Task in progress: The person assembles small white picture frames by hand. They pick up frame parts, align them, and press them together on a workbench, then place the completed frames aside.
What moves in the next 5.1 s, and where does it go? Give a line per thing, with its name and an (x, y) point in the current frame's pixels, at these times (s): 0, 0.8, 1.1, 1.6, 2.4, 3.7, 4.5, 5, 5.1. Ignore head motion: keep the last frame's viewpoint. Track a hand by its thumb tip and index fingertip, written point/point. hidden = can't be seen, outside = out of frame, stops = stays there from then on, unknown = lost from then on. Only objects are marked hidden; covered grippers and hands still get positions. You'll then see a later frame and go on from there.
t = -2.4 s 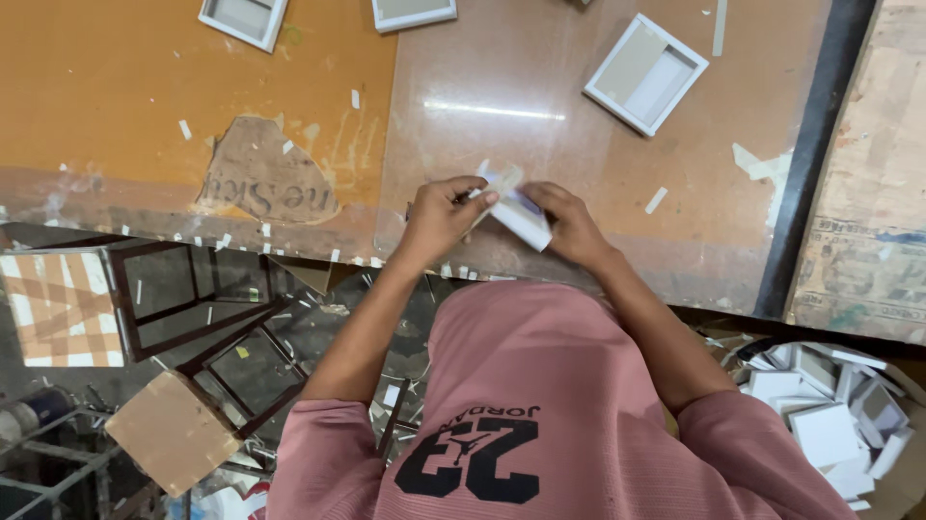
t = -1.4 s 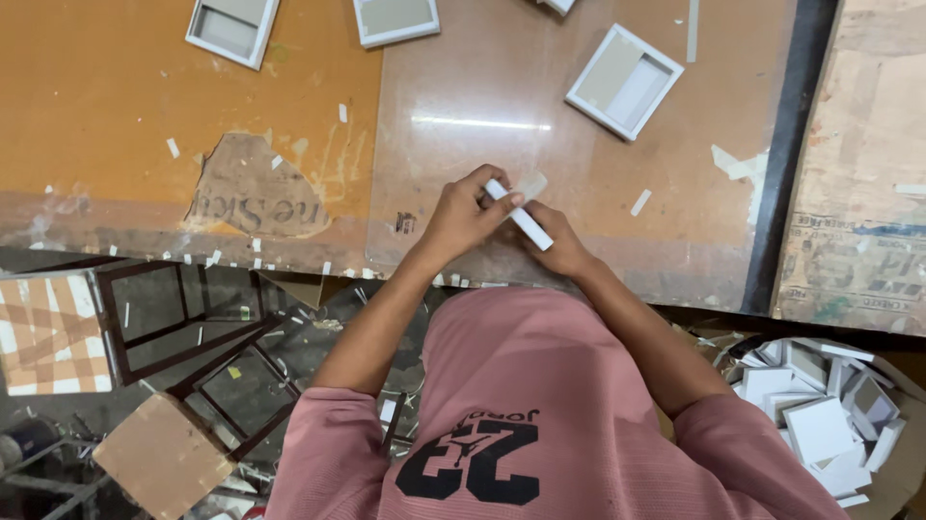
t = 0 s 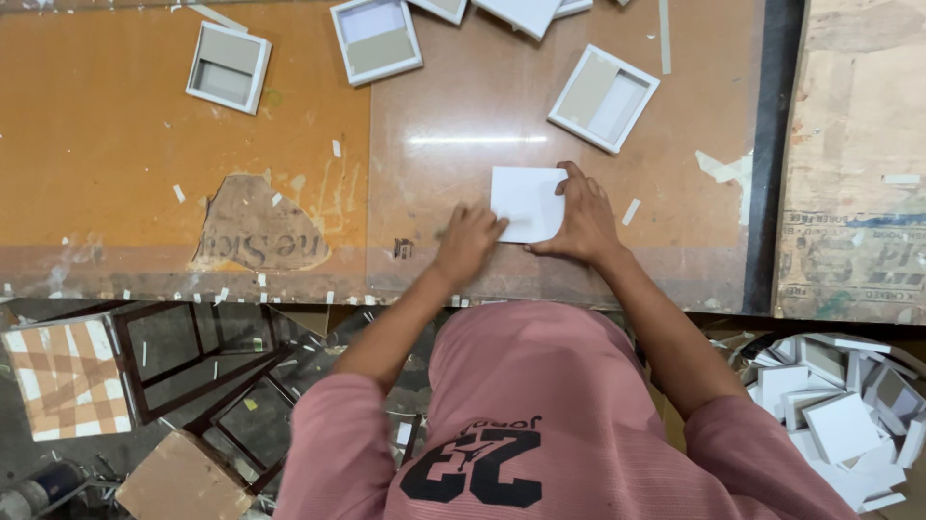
small white picture frame: (528, 204) (506, 206) (508, 199) (507, 205) outside hidden outside stops
thin flat smoothing tool: (485, 222) (542, 239) (476, 146) (549, 187) (474, 346) hidden (604, 204) (585, 306) (534, 298)
small white picture frame: hidden hidden hidden hidden hidden (793, 438) (892, 441) hidden hidden
left hand: (493, 235)/(506, 220) (536, 259)/(538, 243) (478, 170)/(471, 161) (534, 199)/(536, 193) (470, 352)/(467, 340) (687, 149)/(696, 144) (590, 217)/(598, 205) (557, 314)/(572, 289) (524, 316)/(529, 291)
right hand: (531, 248)/(563, 168) (534, 255)/(554, 174) (518, 258)/(559, 173) (516, 250)/(582, 171) outside (728, 443)/(728, 439) (867, 410)/(918, 425) (640, 334)/(657, 320) (647, 298)/(670, 278)

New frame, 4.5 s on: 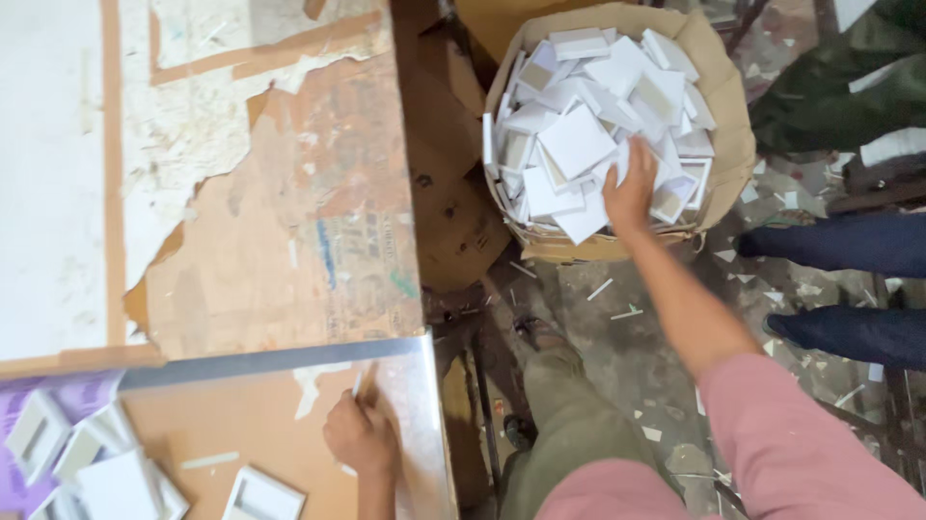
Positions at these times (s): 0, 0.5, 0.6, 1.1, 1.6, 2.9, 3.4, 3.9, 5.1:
small white picture frame: (263, 500) (263, 500) (263, 500) (354, 468) (376, 503) (393, 474) (397, 465) (391, 482) (399, 487)
thin flat smoothing tool: (357, 387) (433, 426) (412, 471) outside (347, 478) (379, 485) (449, 490) (397, 474) (382, 473)
left hand: (364, 403)/(356, 393) (432, 452)/(415, 436) (424, 485)/(405, 474) outside (359, 487)/(351, 476) (389, 496)/(370, 485) (456, 512)/(439, 496) (407, 482)/(387, 473) (395, 464)/(381, 452)
right hand: (607, 172)/(627, 143) (449, 424)/(439, 412) (422, 410)/(410, 391) (407, 438)/(383, 425) (436, 476)/(426, 442) (414, 443)/(409, 438) (421, 430)/(418, 438) (445, 455)/(414, 455) (458, 441)/(449, 436)

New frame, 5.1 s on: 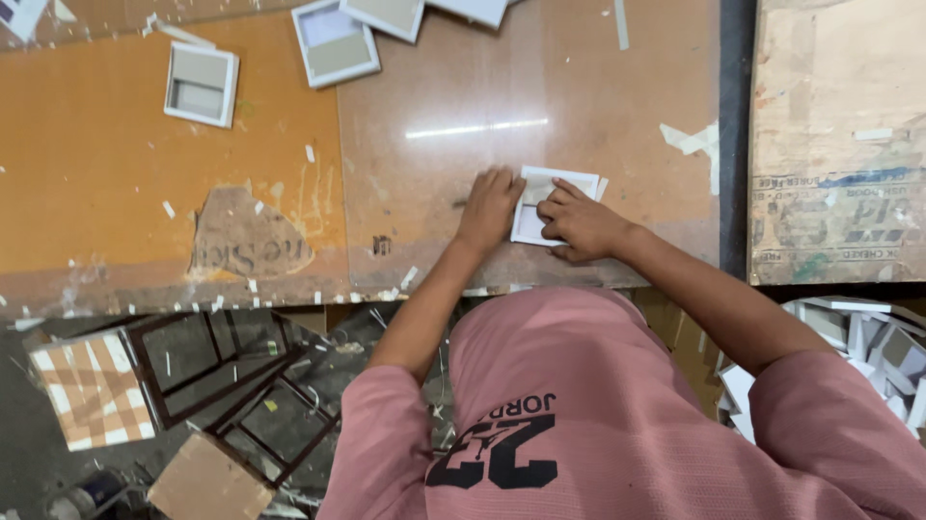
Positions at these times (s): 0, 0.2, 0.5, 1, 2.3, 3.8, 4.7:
small white picture frame: (556, 207) (557, 211) (517, 211) (522, 210) (507, 209) (513, 207) (487, 209)
thin flat smoothing tool: (499, 191) (507, 246) (491, 238) (503, 192) (551, 219) (543, 217) (522, 215)
left hand: (513, 200)/(523, 182) (496, 259)/(510, 240) (474, 258)/(484, 235) (504, 210)/(497, 191) (532, 230)/(534, 215) (519, 223)/(526, 204) (506, 235)/(513, 212)
right hand: (558, 254)/(556, 244) (559, 256)/(555, 244) (560, 244)/(538, 232) (536, 243)/(549, 231) (535, 233)/(512, 206) (532, 240)/(516, 212) (510, 242)/(504, 222)

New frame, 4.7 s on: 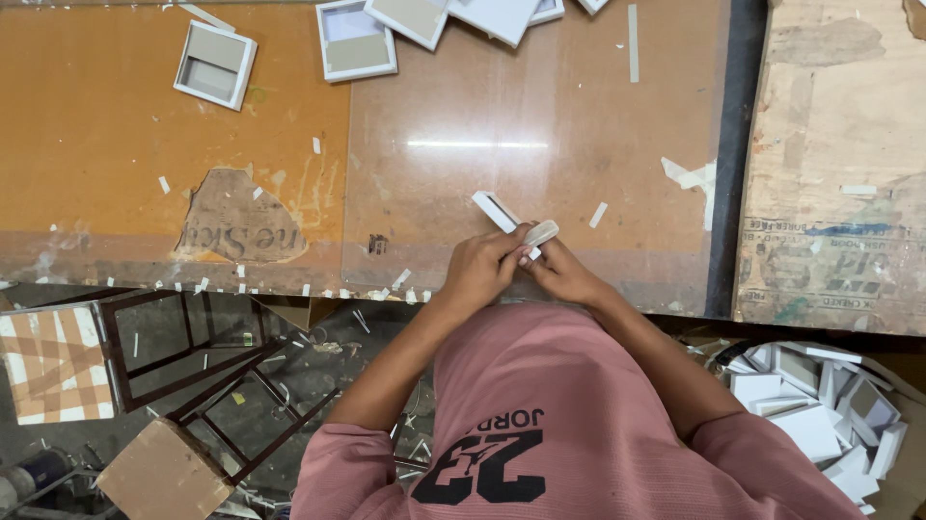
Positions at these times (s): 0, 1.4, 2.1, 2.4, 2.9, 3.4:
small white picture frame: (506, 225) (537, 205) (807, 381) (857, 447) hidden hidden
thin flat smoothing tool: (537, 235) (511, 179) (468, 274) (455, 280) (494, 274) (474, 257)
small white picture frame: (495, 16) (495, 16) (495, 16) (495, 16) (546, 12) (534, 115)
small white picture frame: outside outside outside outside outside (507, 38)
left hand: (520, 252)/(529, 231) (513, 194)/(514, 190) (460, 281)/(467, 269) (447, 284)/(451, 276) (479, 287)/(483, 266) (466, 264)/(463, 247)
right hand: (520, 260)/(516, 241) (536, 259)/(578, 182) (743, 381)/(824, 415) (741, 360)/(806, 400) (515, 64)/outside (514, 115)/(546, 36)

